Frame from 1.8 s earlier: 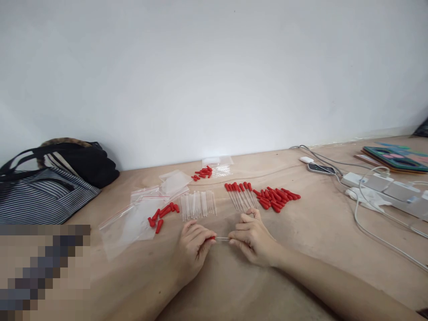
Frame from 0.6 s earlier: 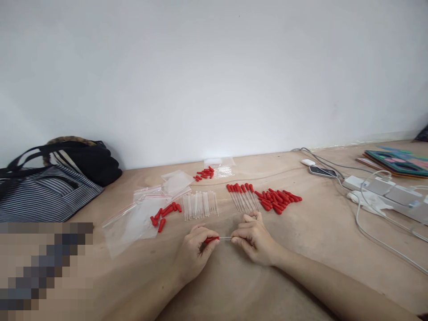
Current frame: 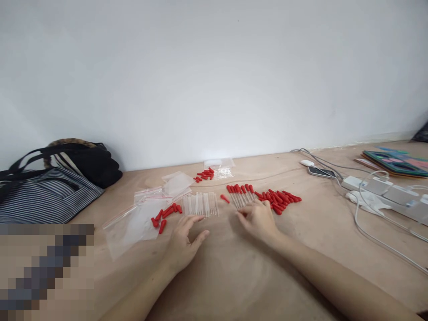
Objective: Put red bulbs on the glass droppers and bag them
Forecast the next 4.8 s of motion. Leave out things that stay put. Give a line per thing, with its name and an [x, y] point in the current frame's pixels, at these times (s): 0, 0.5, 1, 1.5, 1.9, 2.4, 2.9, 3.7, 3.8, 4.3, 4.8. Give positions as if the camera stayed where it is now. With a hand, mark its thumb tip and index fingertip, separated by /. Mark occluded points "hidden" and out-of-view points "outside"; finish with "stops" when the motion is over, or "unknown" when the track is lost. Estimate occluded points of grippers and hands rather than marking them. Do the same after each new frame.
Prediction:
glass dropper with red bulb: [231, 204] [256, 200] stops
red rubber bulb: [163, 226] [163, 226] [163, 225] [163, 223] [201, 226] [212, 232] [206, 230] [207, 229] [208, 231] [207, 233] [211, 234]
clear glass dropper tube: [217, 204] [217, 204] [217, 204] [217, 204] [217, 204] [223, 200] [226, 196] [233, 227] [234, 227] [233, 228] [227, 233]
left hand: [205, 231]/[205, 219] [206, 233]/[208, 230] [185, 219]/[183, 221] [163, 223]/[156, 233] [200, 228]/[196, 236] [211, 238]/[213, 226] [210, 234]/[204, 230] [209, 230]/[214, 229] [210, 232]/[215, 231] [212, 235]/[215, 232] [216, 235]/[220, 233]
right hand: [239, 213]/[238, 218] [249, 196]/[250, 198] [247, 196]/[250, 198] [232, 212]/[234, 215] [219, 212]/[222, 216] [226, 206]/[230, 205] [232, 198]/[233, 201] [242, 228]/[237, 229] [243, 227]/[238, 228] [240, 229]/[237, 230] [234, 234]/[231, 234]

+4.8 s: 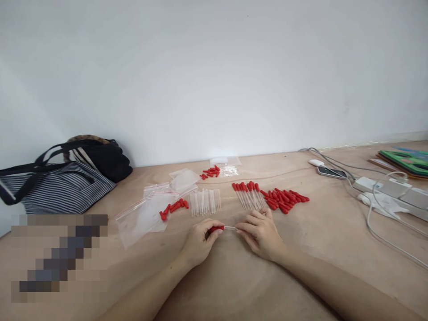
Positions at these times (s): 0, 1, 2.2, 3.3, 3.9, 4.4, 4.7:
red rubber bulb: [217, 228] [220, 233] [219, 231] [258, 193] [257, 187] stops
clear glass dropper tube: [232, 228] [232, 234] [232, 231] hidden [261, 200] hidden hidden
left hand: [221, 230]/[225, 229] [223, 234]/[228, 237] [223, 234]/[226, 232] [214, 228]/[217, 226] [212, 227]/[215, 228] [175, 206]/[174, 203] [177, 208]/[175, 205]
right hand: [239, 230]/[235, 230] [244, 234]/[237, 235] [239, 233]/[236, 235] [255, 195]/[255, 202] [252, 197]/[256, 197] [238, 204]/[239, 207] [220, 199]/[226, 203]

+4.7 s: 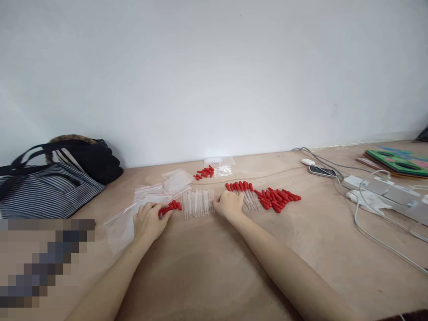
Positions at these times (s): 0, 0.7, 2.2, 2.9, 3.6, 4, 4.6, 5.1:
red rubber bulb: [161, 211] [172, 206] [206, 232] [209, 238] [207, 236] [209, 237] [209, 240] [227, 191]
clear glass dropper tube: [213, 202] [215, 190] [223, 231] [227, 238] [224, 237] [225, 236] [225, 239] [235, 200]
left hand: [170, 210]/[168, 207] [177, 207]/[177, 202] [217, 234]/[214, 230] [218, 241]/[218, 239] [218, 245]/[217, 225] [216, 240]/[219, 237] [219, 243]/[220, 238] [182, 214]/[180, 211]
right hand: [215, 200]/[220, 203] [219, 196]/[219, 201] [240, 236]/[229, 233] [239, 241]/[235, 244] [235, 240]/[232, 244] [237, 237]/[234, 242] [234, 239]/[230, 244] [240, 202]/[240, 208]

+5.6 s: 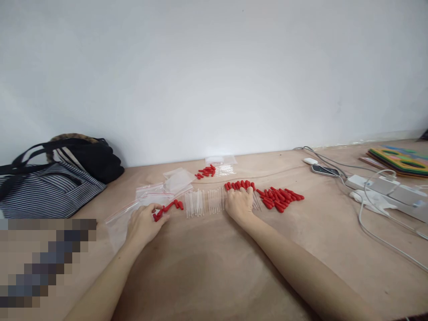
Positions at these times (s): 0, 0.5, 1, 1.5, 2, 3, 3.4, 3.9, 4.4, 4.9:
red rubber bulb: [155, 217] [154, 216] [152, 216] [195, 219] [214, 232] [214, 239] [218, 240] [214, 236] [214, 241] [214, 237]
clear glass dropper tube: [222, 200] [222, 200] [220, 197] [234, 203] [229, 232] [228, 237] stops
left hand: [167, 214]/[162, 210] [163, 212]/[156, 209] [159, 215]/[157, 211] [199, 223]/[199, 219] [216, 236]/[222, 235] [218, 240]/[223, 238] [219, 240]/[227, 238] [218, 238]/[222, 236] [220, 241]/[223, 239] [220, 246]/[220, 227]
right hand: [232, 199]/[232, 199] [225, 197]/[227, 200] [221, 198]/[224, 200] [242, 208]/[243, 213] [242, 235]/[239, 236] [243, 240]/[229, 239] [241, 240]/[230, 239] [238, 238]/[235, 243] [239, 238]/[237, 245] [238, 238]/[238, 246]

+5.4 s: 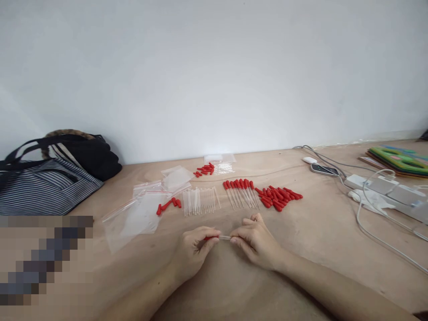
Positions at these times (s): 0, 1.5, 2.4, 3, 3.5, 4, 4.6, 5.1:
red rubber bulb: [212, 238] [221, 186] stops
clear glass dropper tube: [225, 237] hidden hidden [229, 198] stops
red rubber bulb: [159, 210] [155, 207] [206, 225] [213, 228] [212, 230] [212, 233] [215, 237] [210, 231]
clear glass dropper tube: [217, 198] [217, 198] [217, 196] [233, 229] [227, 231] [227, 234] [226, 239] [226, 232]
left hand: [216, 239]/[223, 238] [155, 208]/[154, 201] [206, 228]/[212, 224] [212, 229]/[219, 225] [214, 231]/[220, 231] [216, 234]/[219, 234] [219, 237]/[220, 240] [216, 233]/[218, 229]
right hand: [234, 237]/[232, 245] [221, 199]/[222, 202] [225, 198]/[224, 198] [243, 228]/[234, 227] [235, 233]/[228, 232] [234, 235]/[231, 237] [234, 237]/[230, 240] [233, 237]/[229, 236]

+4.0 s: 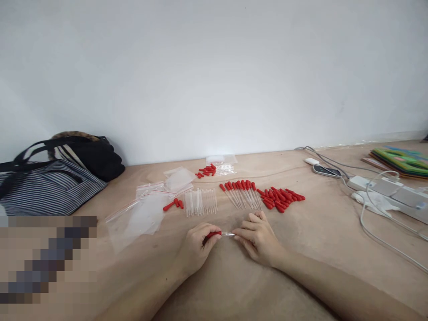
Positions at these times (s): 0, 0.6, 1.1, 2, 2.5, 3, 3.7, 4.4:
red rubber bulb: [215, 234] [217, 238] [212, 232] [217, 239] [217, 237] [214, 234] [219, 189] [217, 188]
clear glass dropper tube: [229, 235] [228, 239] [228, 233] [229, 240] [228, 237] [229, 233] [225, 198] [224, 199]
left hand: [218, 235]/[221, 235] [221, 237]/[222, 241] [218, 234]/[220, 230] [222, 241]/[226, 241] [220, 240]/[224, 236] [222, 237]/[224, 234] [204, 245]/[207, 227] [174, 211]/[176, 208]
right hand: [237, 236]/[233, 238] [237, 238]/[232, 241] [235, 238]/[231, 237] [237, 244]/[230, 244] [236, 237]/[232, 238] [235, 235]/[231, 234] [225, 197]/[227, 201] [227, 200]/[230, 202]

